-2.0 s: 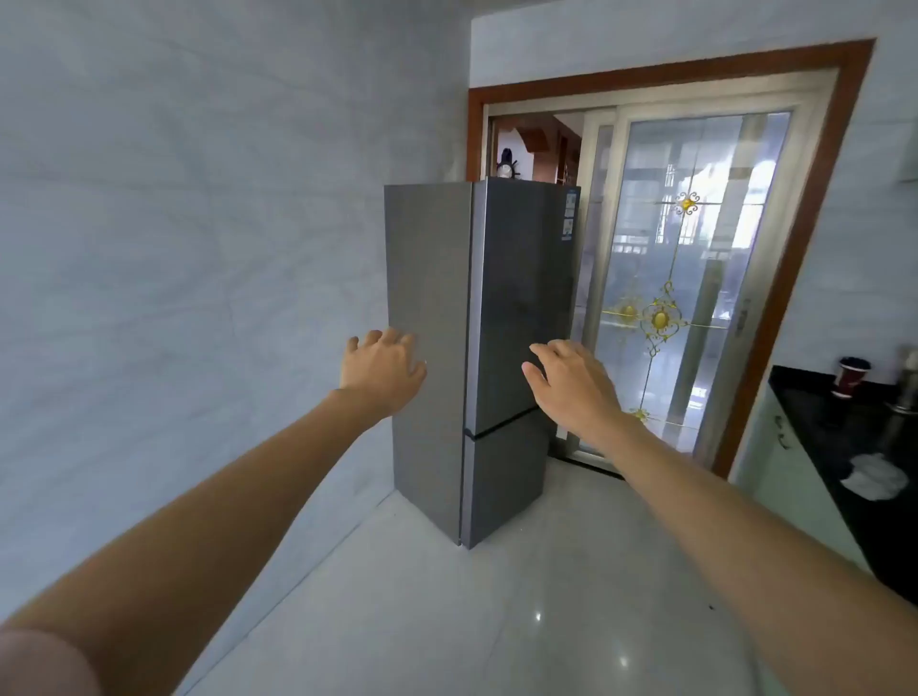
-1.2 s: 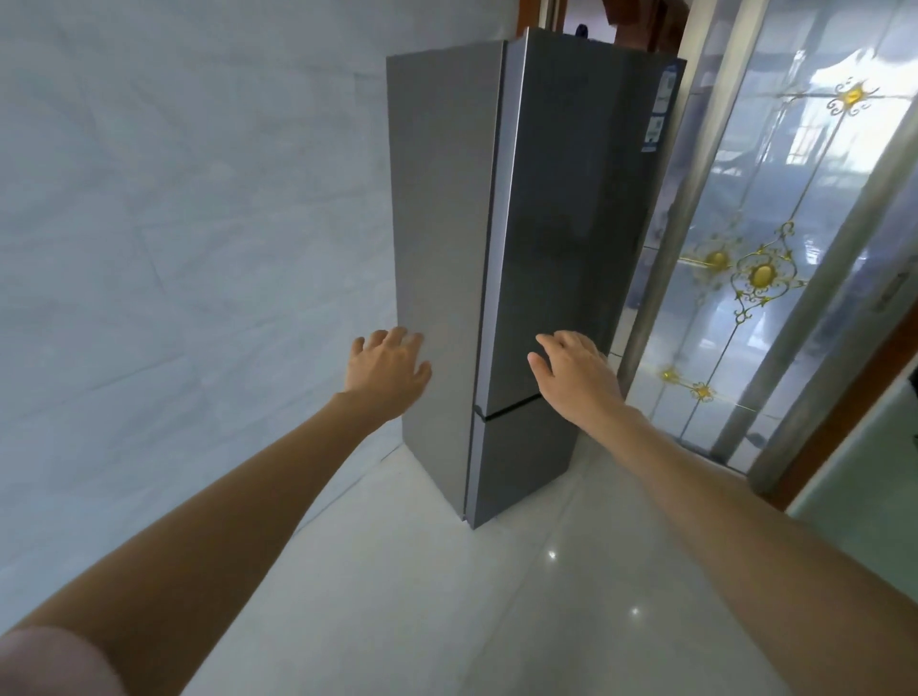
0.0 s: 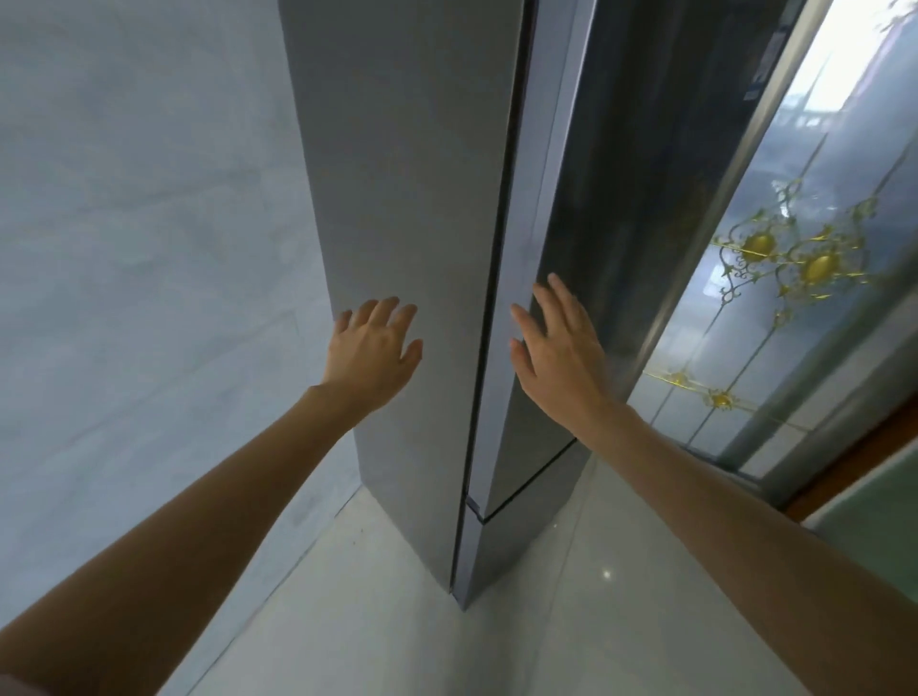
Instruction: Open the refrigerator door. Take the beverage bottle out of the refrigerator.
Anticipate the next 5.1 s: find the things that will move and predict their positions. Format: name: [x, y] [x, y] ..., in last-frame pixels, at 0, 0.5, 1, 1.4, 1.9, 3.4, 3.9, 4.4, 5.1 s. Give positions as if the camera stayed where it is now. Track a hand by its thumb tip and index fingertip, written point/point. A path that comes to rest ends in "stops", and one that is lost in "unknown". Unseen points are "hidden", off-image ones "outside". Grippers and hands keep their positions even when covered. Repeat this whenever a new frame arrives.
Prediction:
gray upper refrigerator door: [617, 201] [617, 201] [670, 206] [673, 194] [787, 214] [769, 256] [805, 249] [794, 233] [759, 246]
left hand: [420, 337]/[409, 302] [455, 294]/[450, 236] [481, 294]/[463, 236] [480, 294]/[463, 235] [482, 294]/[466, 238] [703, 501]/[725, 440] [852, 517]/[891, 469] outside [834, 498]/[839, 458]
right hand: [513, 334]/[520, 308] [504, 256]/[512, 206] [512, 241]/[520, 191] [512, 242]/[523, 187] [581, 269]/[629, 211] [854, 352]/outside outside outside outside

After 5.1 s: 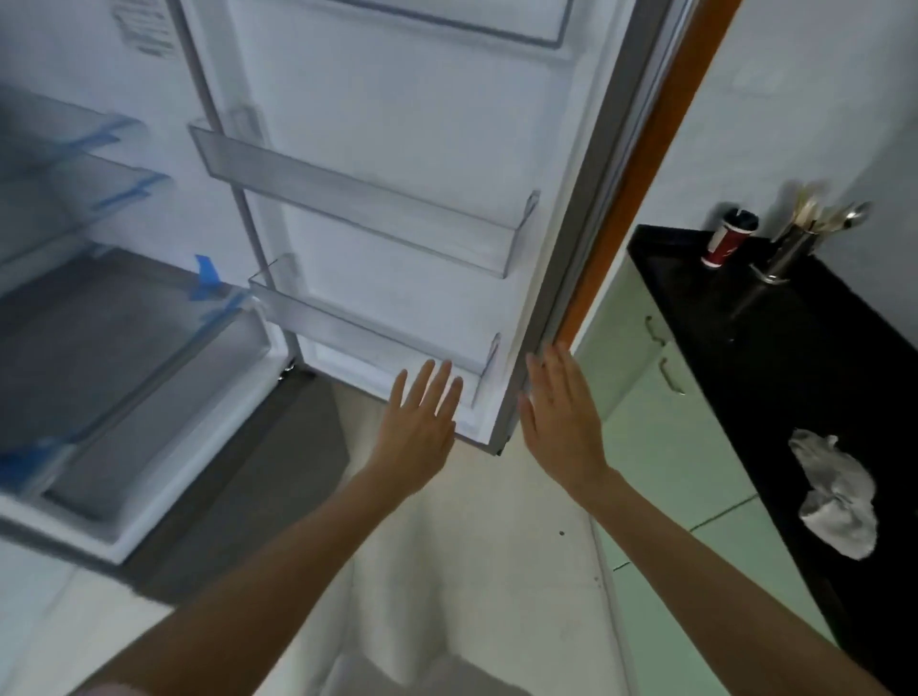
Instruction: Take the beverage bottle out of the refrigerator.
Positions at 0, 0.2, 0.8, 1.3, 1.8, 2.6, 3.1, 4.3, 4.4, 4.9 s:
blue beverage bottle: hidden outside outside outside outside outside outside [8, 257] [25, 290] [10, 471]
left hand: [449, 432]/[449, 386] [369, 450]/[365, 405] [145, 386]/[115, 358] [47, 297]/[17, 271] outside outside outside outside outside outside
right hand: [524, 387]/[538, 357] [465, 415]/[471, 400] [254, 337]/[267, 334] [142, 224]/[162, 224] [54, 145]/[61, 138] outside outside outside outside outside

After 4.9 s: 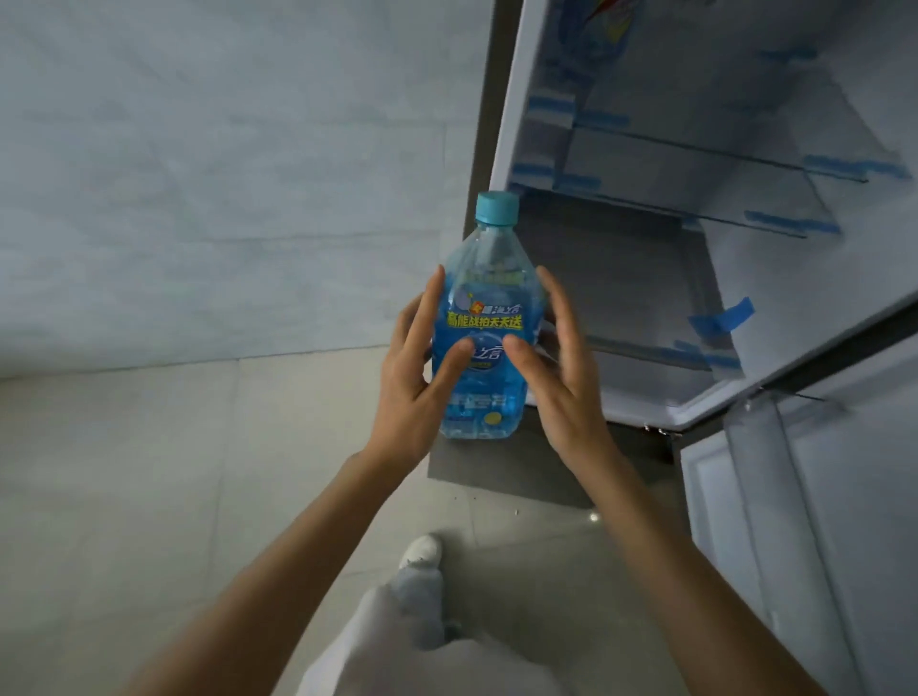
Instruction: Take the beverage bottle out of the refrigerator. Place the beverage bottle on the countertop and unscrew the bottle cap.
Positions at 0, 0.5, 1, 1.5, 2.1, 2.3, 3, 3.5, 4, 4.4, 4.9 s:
blue beverage bottle: [488, 330] [141, 496] outside hidden hidden hidden hidden hidden hidden hidden hidden
teal bottle cap: [496, 208] outside hidden hidden hidden hidden hidden hidden hidden hidden hidden
left hand: [466, 334]/[443, 267] [93, 538]/outside outside unknown
right hand: [506, 335]/[534, 273] [159, 490]/[152, 411] outside unknown

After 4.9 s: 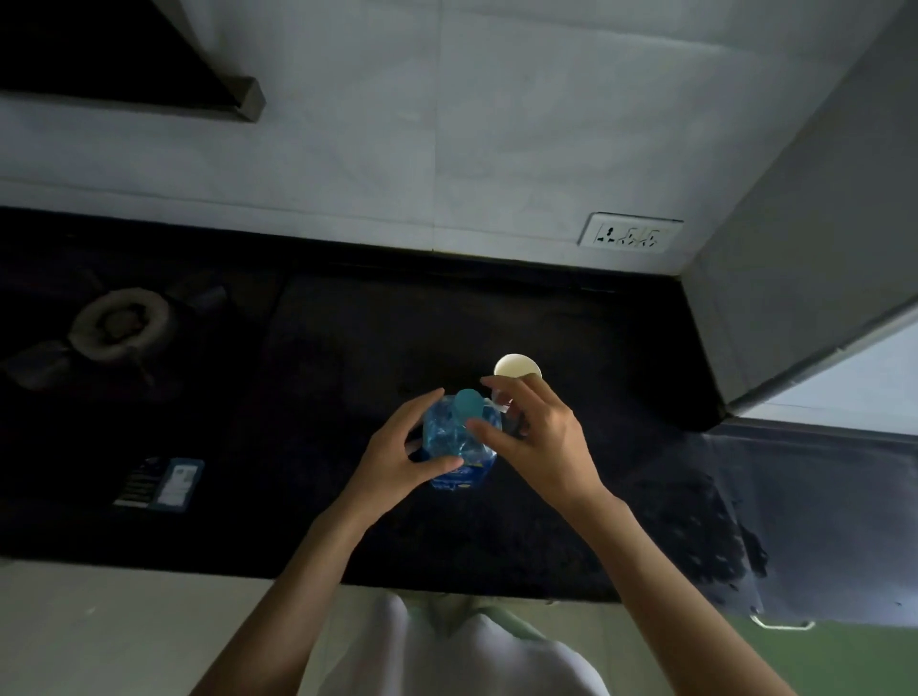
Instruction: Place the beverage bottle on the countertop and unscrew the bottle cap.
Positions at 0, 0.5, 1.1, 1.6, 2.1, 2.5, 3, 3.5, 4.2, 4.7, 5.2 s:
right hand: [470, 422]/[480, 381] [450, 406]/[467, 390] [447, 402]/[470, 385] [446, 394]/[474, 387] [444, 406]/[461, 391] [437, 408]/[477, 400] [442, 408]/[465, 393] [455, 420]/[452, 383] [452, 406]/[459, 390] [444, 403]/[473, 393] [461, 415]/[450, 388]

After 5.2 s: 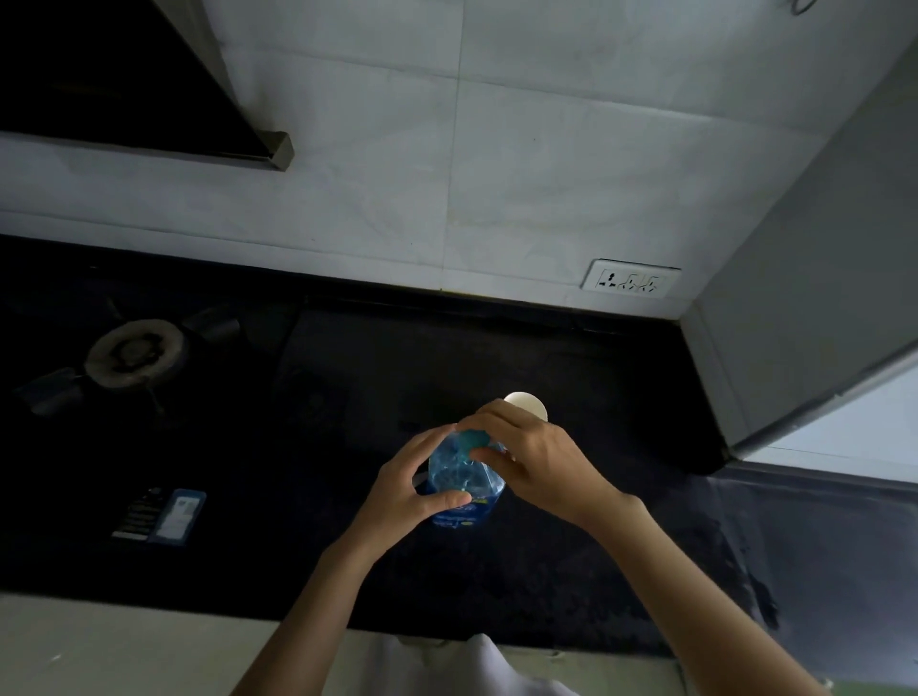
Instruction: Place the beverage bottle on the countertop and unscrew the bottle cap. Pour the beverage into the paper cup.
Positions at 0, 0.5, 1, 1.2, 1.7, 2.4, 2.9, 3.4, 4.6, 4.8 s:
teal bottle cap: [472, 441] [473, 439] [475, 438] [476, 437] [478, 435] [479, 436] [478, 437] [524, 437] [601, 558] [600, 557]
right hand: [471, 451]/[461, 423] [455, 435]/[481, 433] [463, 456]/[454, 420] [451, 447]/[477, 424] [460, 439]/[467, 417] [457, 449]/[472, 406] [443, 453]/[475, 409] [511, 454]/[517, 429] [585, 558]/[599, 534] [531, 528]/[548, 479]

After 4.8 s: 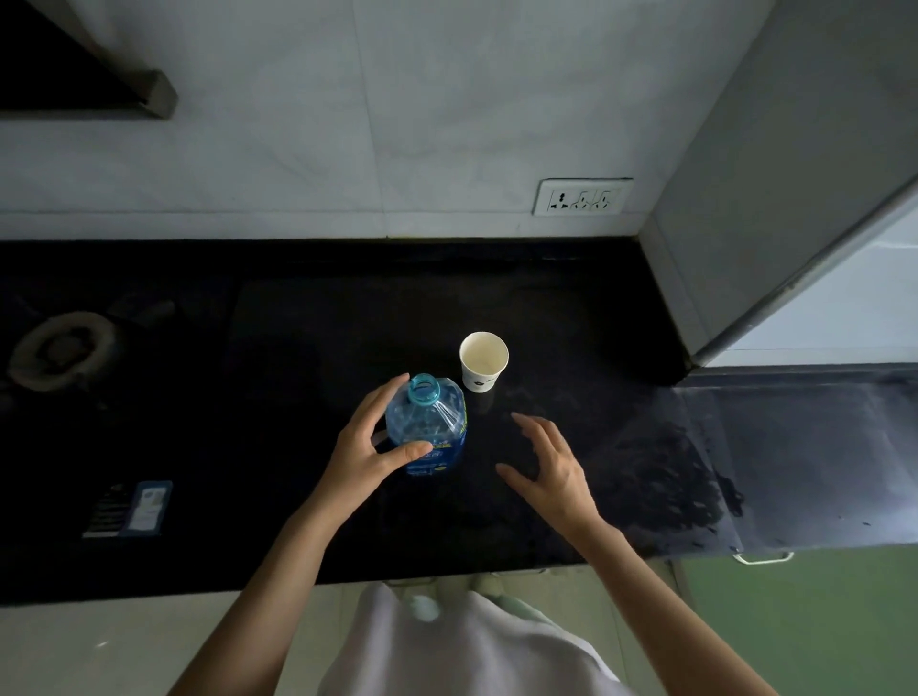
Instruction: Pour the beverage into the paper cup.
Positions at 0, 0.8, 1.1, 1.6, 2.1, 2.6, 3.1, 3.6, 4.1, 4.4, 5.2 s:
blue beverage bottle: [427, 425] [428, 428] [489, 409] [593, 426] [557, 440] [544, 431] [537, 433] [534, 441] stops
left hand: [429, 447]/[410, 375] [422, 450]/[395, 384] [472, 417]/[455, 361] [569, 412]/[558, 363] [536, 424]/[519, 382] [517, 416]/[503, 379] [512, 413]/[500, 382] [512, 416]/[500, 386] stops
right hand: [499, 465]/[514, 416] [434, 464]/[449, 388] [484, 435]/[526, 368] [587, 431]/[641, 379] [545, 433]/[583, 378] [526, 414]/[562, 363] [518, 409]/[553, 361] [516, 415]/[550, 367] stops

